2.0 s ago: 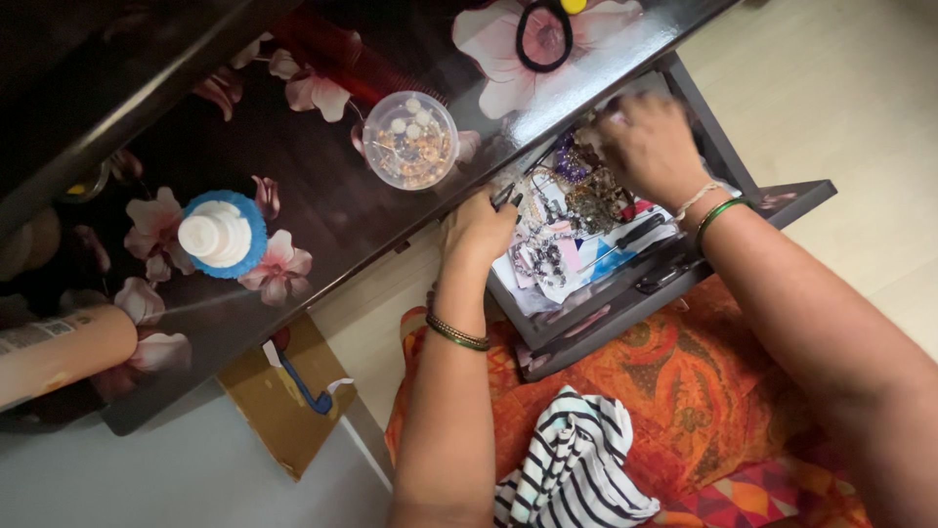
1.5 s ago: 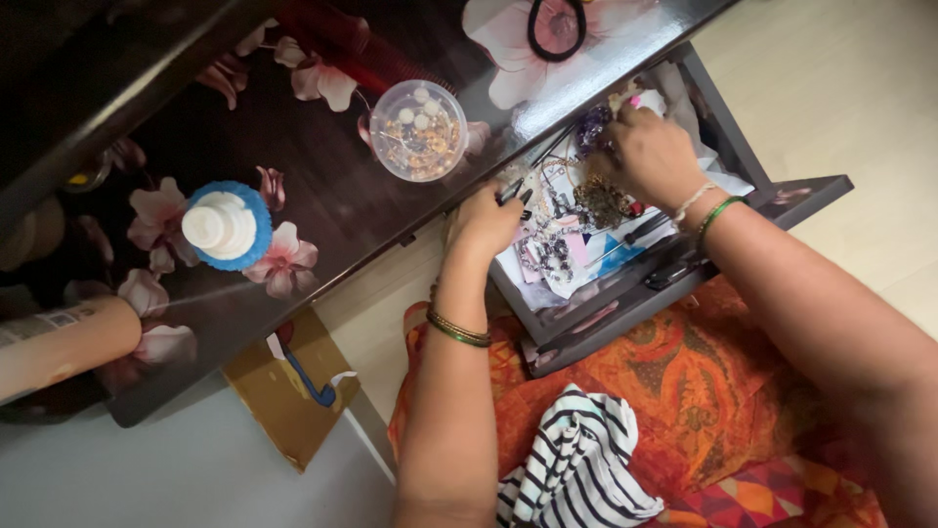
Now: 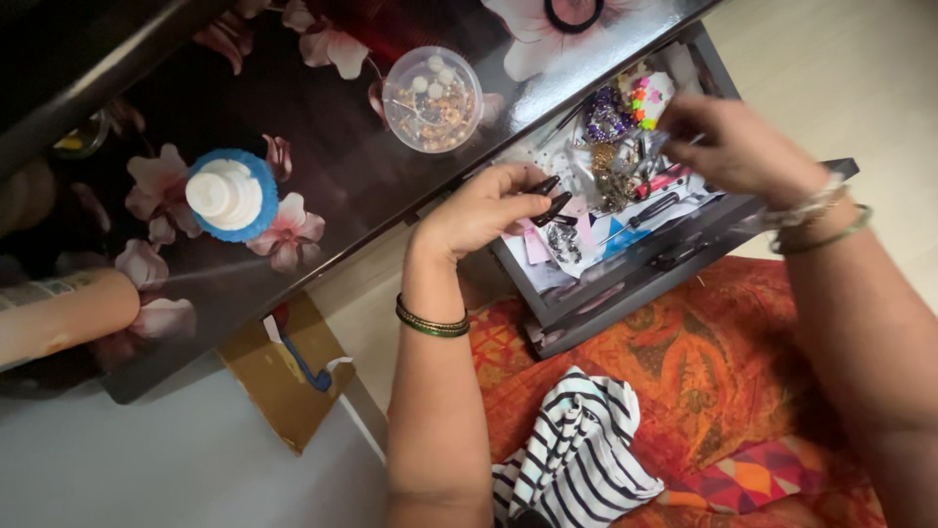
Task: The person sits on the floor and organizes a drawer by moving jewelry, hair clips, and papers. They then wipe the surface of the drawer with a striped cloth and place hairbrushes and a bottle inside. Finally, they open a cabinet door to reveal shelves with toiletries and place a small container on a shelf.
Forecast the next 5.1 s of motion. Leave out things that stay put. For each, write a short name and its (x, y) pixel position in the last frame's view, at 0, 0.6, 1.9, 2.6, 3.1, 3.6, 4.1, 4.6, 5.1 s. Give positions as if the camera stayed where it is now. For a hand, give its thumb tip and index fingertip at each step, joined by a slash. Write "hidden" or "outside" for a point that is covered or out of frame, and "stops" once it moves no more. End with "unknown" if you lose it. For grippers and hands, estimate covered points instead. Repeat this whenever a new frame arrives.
pink bindi cards: (554, 235) (554, 235) (554, 235) (554, 235) (554, 235) (554, 235) (554, 235) (579, 252) (582, 254)
bunch of black hair clips: (548, 198) (580, 170) (659, 181) (706, 148) (703, 149) (729, 133) (720, 133) (716, 136) (753, 121)
small clear packet of dark beads: (564, 242) (564, 242) (564, 242) (564, 242) (590, 196) (617, 147) (600, 138) stops
left hand: (541, 205)/(548, 192) (580, 170)/(591, 146) (615, 222)/(615, 192) (532, 232)/(540, 222) (537, 232)/(531, 228) (576, 208)/(569, 195) (561, 197)/(553, 189) (549, 244)/(543, 231) (566, 254)/(562, 246)
right hand: (667, 149)/(662, 138) (630, 152)/(622, 143) (680, 159)/(673, 139) (722, 127)/(727, 127) (718, 131)/(716, 124) (751, 108)/(761, 111) (738, 113)/(747, 116) (729, 116)/(741, 118) (784, 101)/(795, 105)

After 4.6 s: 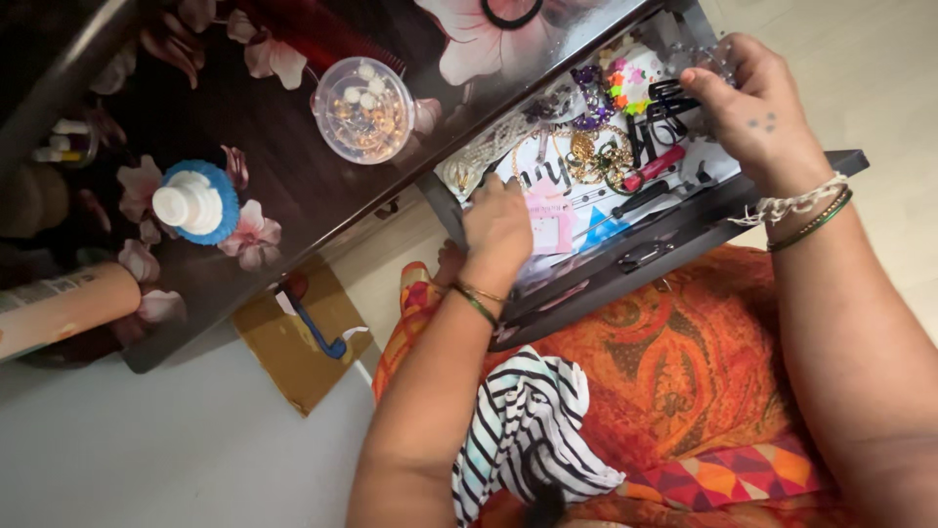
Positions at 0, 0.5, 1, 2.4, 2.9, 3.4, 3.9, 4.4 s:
pink bindi cards: (545, 223) (543, 226) (570, 155) (501, 140) (510, 138) (548, 142) (541, 137) (573, 149)
bunch of black hair clips: (671, 97) (708, 79) hidden hidden hidden hidden (640, 127) (582, 171)
left hand: (514, 215)/(511, 202) (526, 225)/(525, 218) (582, 179)/(584, 159) (499, 167)/(515, 137) (510, 165)/(519, 136) (550, 164)/(537, 126) (544, 156)/(541, 145) (573, 154)/(576, 157)
right hand: (684, 74)/(698, 76) (740, 54)/(753, 58) (602, 133)/(580, 130) (540, 250)/(524, 258) (553, 277)/(539, 287) (578, 149)/(566, 119) (693, 77)/(718, 48) (601, 143)/(618, 119)

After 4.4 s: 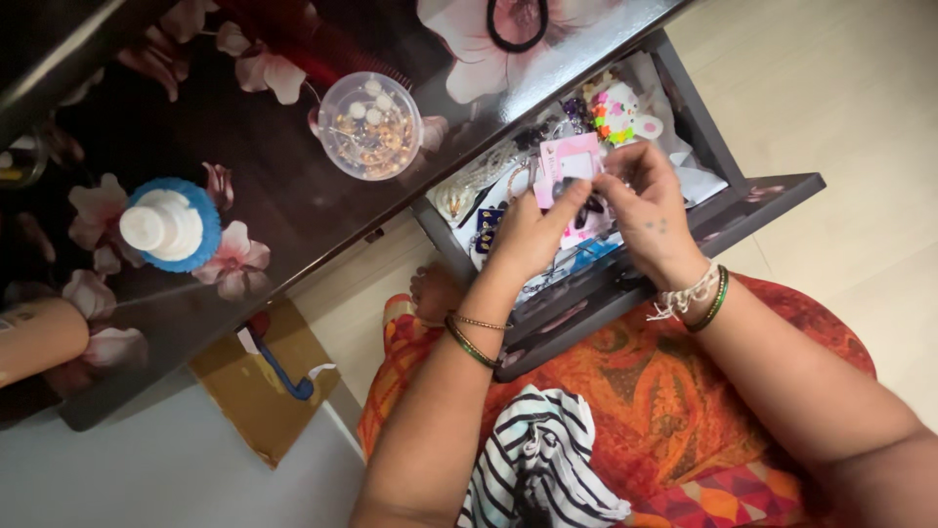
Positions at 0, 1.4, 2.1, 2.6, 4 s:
pink bindi cards: (572, 179) hidden (663, 78) stops
bunch of black hair clips: (580, 201) (625, 91) hidden hidden hidden
purple bead bracelet: (577, 114) (577, 114) (585, 114) (592, 104) (597, 101)
left hand: (576, 183)/(571, 188) (536, 194)/(498, 138) (525, 193)/(485, 147) (523, 192)/(496, 154) (515, 192)/(511, 174)
right hand: (599, 175)/(615, 153) (634, 96)/(665, 36) (611, 133)/(612, 109) (611, 130)/(619, 102) (541, 184)/(540, 178)

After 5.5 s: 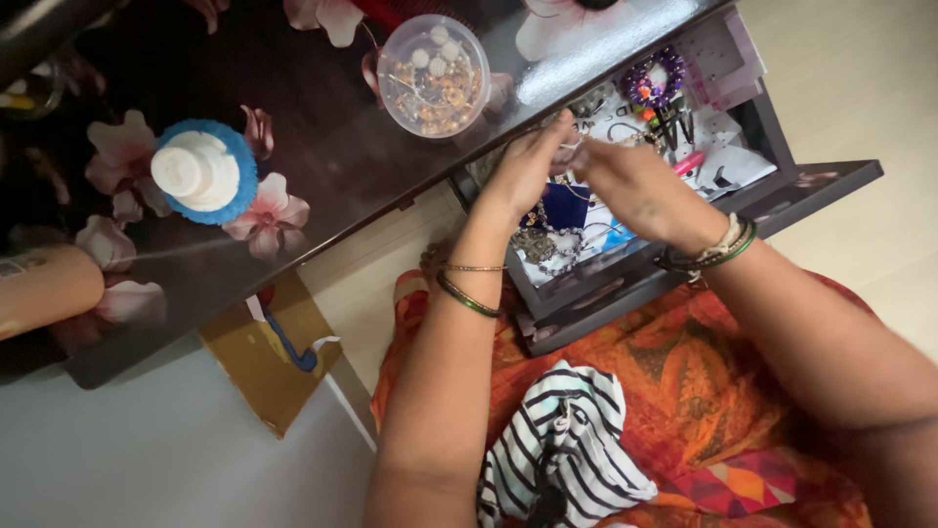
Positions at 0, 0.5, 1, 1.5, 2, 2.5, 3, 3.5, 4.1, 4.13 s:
silver jewelry bunch: (567, 153) (553, 183) (568, 186) (563, 180) (569, 161) (576, 165) (575, 165) (579, 168) (587, 171) (588, 174)
blue earring card: (560, 205) (560, 205) (560, 205) (560, 205) (560, 205) (548, 215) (538, 223) (535, 245) hidden hidden
left hand: (566, 124)/(574, 140) (561, 126)/(592, 146) (577, 158)/(595, 167) (571, 150)/(589, 162) (573, 125)/(606, 135) (582, 125)/(613, 138) (584, 128)/(613, 140) (590, 129)/(618, 141) (600, 137)/(624, 147) (602, 141)/(626, 150)
right hand: (587, 169)/(582, 172) (589, 183)/(575, 137) (578, 243)/(568, 208) (553, 276)/(547, 263) (594, 227)/(603, 218) (567, 272)/(539, 195) (556, 238)/(567, 203) (543, 227)/(542, 200) (537, 247)/(539, 231) (546, 242)/(549, 228)

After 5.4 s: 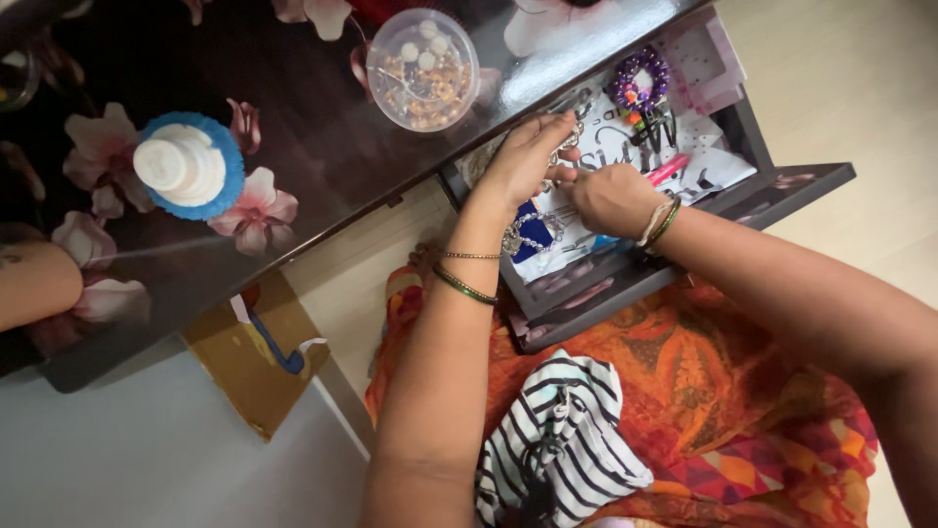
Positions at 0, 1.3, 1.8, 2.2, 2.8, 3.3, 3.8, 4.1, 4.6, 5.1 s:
clear round tub of earrings: (422, 69) (422, 69) (422, 69) (422, 69) (422, 69) (422, 69) (422, 69) (422, 69) (427, 50) (591, 157)
gold jewelry bunch: (575, 183) (555, 238) (544, 233) stops
silver jewelry bunch: (564, 148) (572, 155) (568, 149) (568, 163) (529, 249) stops
left hand: (571, 115)/(577, 126) (578, 125)/(582, 129) (576, 121)/(580, 126) (572, 106)/(587, 128) (575, 133)/(537, 140) (580, 154)/(546, 151) (580, 157)/(547, 152) (573, 149)/(552, 145) (561, 163)/(568, 117) (542, 140)/(544, 133)
right hand: (589, 205)/(591, 199) (506, 306)/(494, 252) (554, 277)/(541, 266) (569, 200)/(590, 143) (544, 254)/(537, 228) (585, 202)/(587, 201) (585, 201)/(581, 184) (577, 227)/(573, 222) (420, 125)/outside (568, 201)/(594, 148)

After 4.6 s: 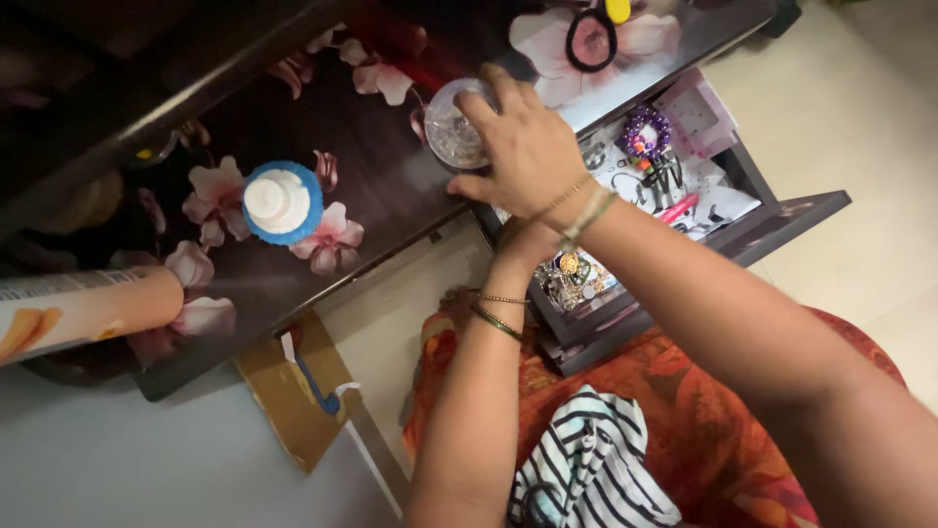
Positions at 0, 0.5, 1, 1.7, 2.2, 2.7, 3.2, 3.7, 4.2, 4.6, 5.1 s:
dark wooden drawer: (652, 213) (652, 213) (652, 213) (621, 217) (609, 160) (585, 129) (573, 129) stops
clear round tub of earrings: (466, 125) (599, 210) (568, 213) hidden hidden hidden hidden hidden hidden hidden hidden
black hair tie: (591, 41) (591, 41) (573, 37) (563, 199) hidden hidden hidden hidden hidden hidden hidden
white and peach talcum bottle: (70, 309) (70, 309) (70, 309) (70, 309) (70, 309) (70, 309) (70, 309) (70, 309) (70, 309) (50, 216) (140, 207)
small blue and white bottle: (280, 202) (280, 202) (280, 202) (280, 202) (280, 202) (280, 202) (280, 202) (280, 202) (280, 202) (252, 191) (299, 183)
left hand: (573, 215)/(578, 177) (556, 196)/(557, 190) (557, 191)/(559, 180) (560, 193)/(557, 179) (577, 173)/(564, 149) (505, 170)/(511, 119) (501, 169)/(513, 123) (500, 203)/(486, 144) (346, 254)/(291, 238) (200, 281)/(94, 327) (206, 244)/(118, 271)
right hand: (457, 181)/(460, 90) (581, 249)/(602, 203) (596, 69)/(587, 45) (648, 299)/(642, 248) (603, 217)/(633, 178) (575, 133)/(661, 84) (618, 120)/(601, 143) (561, 181)/(590, 145) (449, 407)/(444, 370) (302, 202)/(269, 135) (314, 182)/(331, 153)

